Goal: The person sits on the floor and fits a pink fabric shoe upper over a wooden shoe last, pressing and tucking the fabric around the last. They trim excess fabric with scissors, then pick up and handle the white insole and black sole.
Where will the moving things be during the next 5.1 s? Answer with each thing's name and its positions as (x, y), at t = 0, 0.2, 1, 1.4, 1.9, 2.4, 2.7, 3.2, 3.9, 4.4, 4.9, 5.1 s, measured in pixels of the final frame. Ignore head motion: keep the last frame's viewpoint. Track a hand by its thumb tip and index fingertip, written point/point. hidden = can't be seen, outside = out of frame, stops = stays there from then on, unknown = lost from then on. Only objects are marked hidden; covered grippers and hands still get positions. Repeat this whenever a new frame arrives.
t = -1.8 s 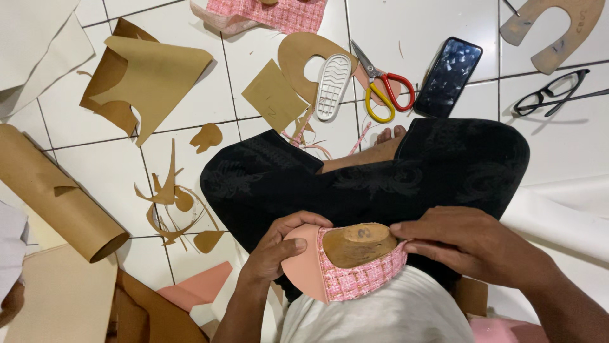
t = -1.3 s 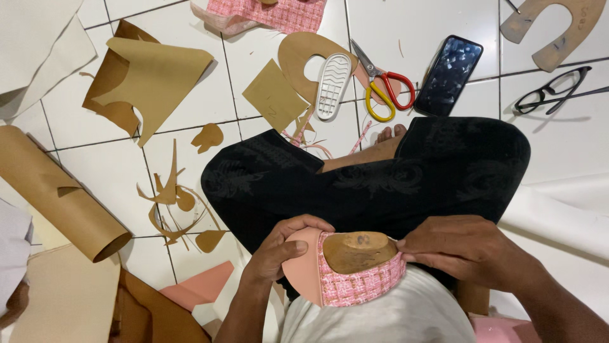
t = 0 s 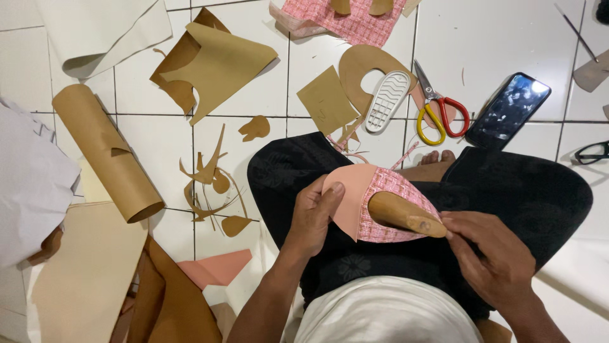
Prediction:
pink tweed shoe upper: (364, 202) (364, 198) (370, 178) (381, 183) (396, 223) (388, 185) (376, 177) (392, 203) (394, 177) (457, 158) (486, 220) (485, 220)
wooden shoe last: (402, 213) (402, 208) (410, 170) (425, 186) (441, 204) (435, 196) (403, 219) (389, 242) (411, 212) (445, 219) (445, 243) (442, 243)
left hand: (340, 185)/(351, 185) (339, 181)/(351, 184) (375, 191)/(362, 144) (389, 205)/(374, 154) (397, 265)/(404, 180) (359, 177)/(379, 166) (360, 176)/(370, 160) (391, 191)/(388, 184) (385, 174)/(388, 162) (397, 180)/(386, 145) (440, 197)/(466, 176) (438, 198)/(462, 180)
right hand: (447, 231)/(450, 221) (448, 229)/(450, 214) (462, 182)/(459, 172) (427, 218)/(444, 166) (444, 240)/(455, 192) (432, 222)/(466, 182) (484, 273)/(447, 200) (420, 201)/(417, 208) (425, 180)/(424, 169) (473, 221)/(424, 183) (466, 234)/(405, 214) (466, 227)/(405, 212)

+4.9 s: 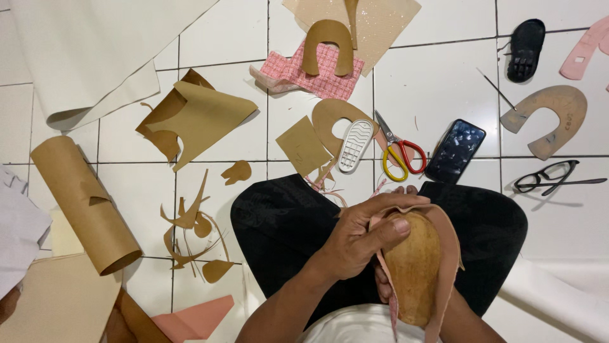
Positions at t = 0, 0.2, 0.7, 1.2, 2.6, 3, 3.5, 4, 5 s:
pink tweed shoe upper: (445, 243) (444, 243) (385, 209) (361, 210) (348, 202) (356, 200) (373, 173) (377, 196) (348, 181)
wooden shoe last: (414, 267) (412, 267) (417, 219) (406, 215) (388, 207) (392, 228) (417, 164) (416, 163) (346, 154)
left hand: (403, 224)/(423, 205) (401, 225)/(420, 209) (374, 202)/(374, 193) (346, 202)/(354, 183) (330, 196)/(345, 189) (336, 202)/(348, 191) (359, 190)/(360, 168) (364, 184)/(375, 166) (342, 169)/(341, 157)
right hand: (431, 257)/(378, 244) (431, 252)/(378, 242) (396, 240)/(406, 190) (414, 243)/(416, 188) (425, 228)/(426, 197) (428, 248)/(436, 239) (402, 207)/(404, 187) (410, 197)/(409, 181) (355, 153)/(364, 161)

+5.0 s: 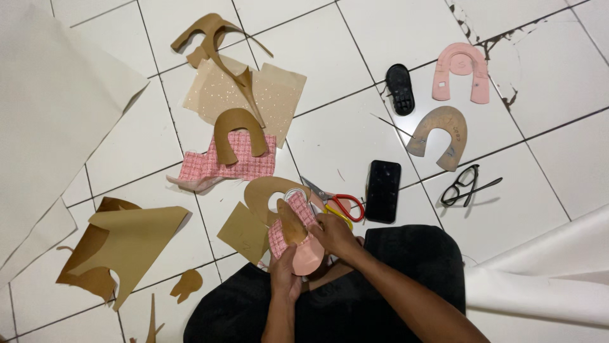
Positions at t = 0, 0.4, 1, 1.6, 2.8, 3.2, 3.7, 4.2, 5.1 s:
pink tweed shoe upper: (303, 248) (304, 177) (312, 130) stops
wooden shoe last: (291, 223) (296, 236) (317, 257) (373, 132) (358, 135) (319, 227) (326, 286) (311, 300) (254, 328)
white sole: (297, 193) (297, 193) (297, 193) (295, 215) (287, 216) (271, 213) (264, 278) (241, 296) (255, 302)
left hand: (293, 238)/(289, 225) (288, 234)/(289, 231) (313, 254)/(317, 239) (296, 236)/(287, 226) (296, 228)/(298, 204) (290, 241)/(298, 206) (294, 312)/(280, 253) (273, 304)/(260, 264) (199, 337)/(179, 302)
right hand: (298, 221)/(309, 224) (307, 146)/(310, 154) (337, 266)/(312, 239) (357, 134)/(382, 145) (349, 142)/(369, 147) (329, 256)/(332, 224) (347, 300)/(344, 251) (335, 316)/(325, 262) outside/(288, 269)

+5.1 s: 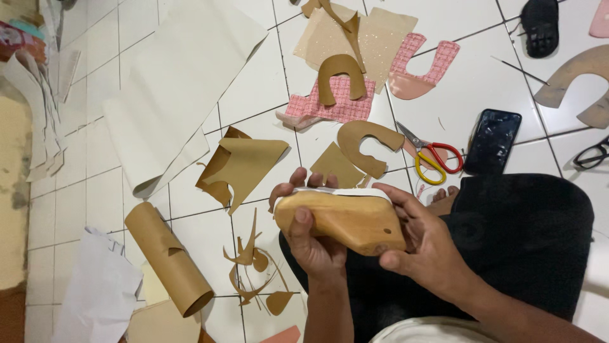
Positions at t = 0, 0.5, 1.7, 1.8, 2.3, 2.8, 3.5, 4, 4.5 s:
wooden shoe last: (341, 221) (386, 212) hidden hidden (395, 235) (395, 236) (387, 236) (414, 182) (556, 29)
white sole: (347, 191) (370, 185) (409, 264) (407, 254) (362, 204) (367, 200) (361, 205) (388, 191) (400, 117)
left hand: (300, 211)/(286, 188) (344, 216)/(334, 185) (359, 255)/(359, 258) (355, 259)/(356, 252) (368, 233)/(360, 203) (374, 222)/(368, 195) (368, 220)/(365, 202) (383, 183)/(390, 173) (399, 112)/(387, 106)
right hand: (379, 258)/(375, 189) (430, 232)/(414, 183) (459, 270)/(472, 267) (449, 284)/(461, 255) (437, 279)/(420, 235) (431, 279)/(409, 236) (418, 281)/(400, 240) (420, 203)/(428, 176) (536, 35)/(556, 47)

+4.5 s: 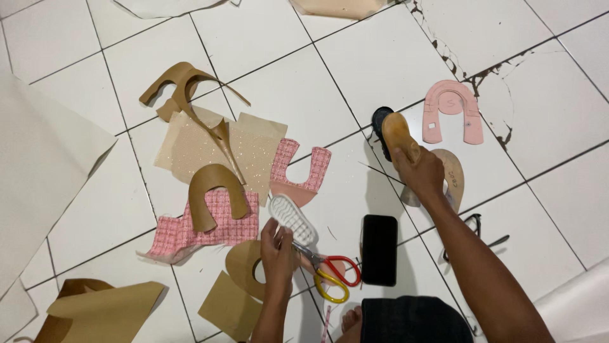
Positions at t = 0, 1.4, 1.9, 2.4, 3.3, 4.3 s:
wooden shoe last: (400, 136) outside outside outside outside outside
black sole: (383, 129) (258, 339) outside outside hidden hidden
left hand: (289, 223)/(276, 212) outside/(267, 333) outside outside outside outside
right hand: (387, 143)/(404, 148) outside/(326, 336) outside outside outside outside

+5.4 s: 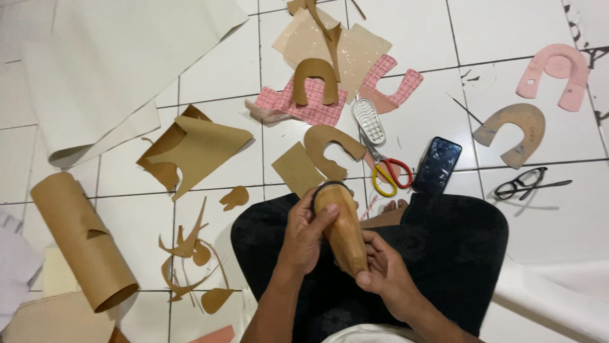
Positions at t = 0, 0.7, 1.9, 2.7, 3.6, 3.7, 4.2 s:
wooden shoe last: (343, 229) (355, 276) hidden hidden (347, 231) (351, 238) (345, 223)
black sole: (325, 188) (343, 237) (340, 232) (345, 221) (325, 194) (328, 198) (324, 189)
left hand: (334, 208)/(338, 191) (356, 263)/(365, 224) (306, 199)/(320, 193) (318, 191)/(325, 189) (335, 224)/(328, 208) (338, 227)/(331, 203) (348, 232)/(328, 192)
right hand: (360, 276)/(350, 236) (357, 326)/(352, 251) (401, 222)/(359, 219) (369, 245)/(357, 230) (377, 279)/(367, 230) (381, 285)/(366, 237) (374, 266)/(361, 233)

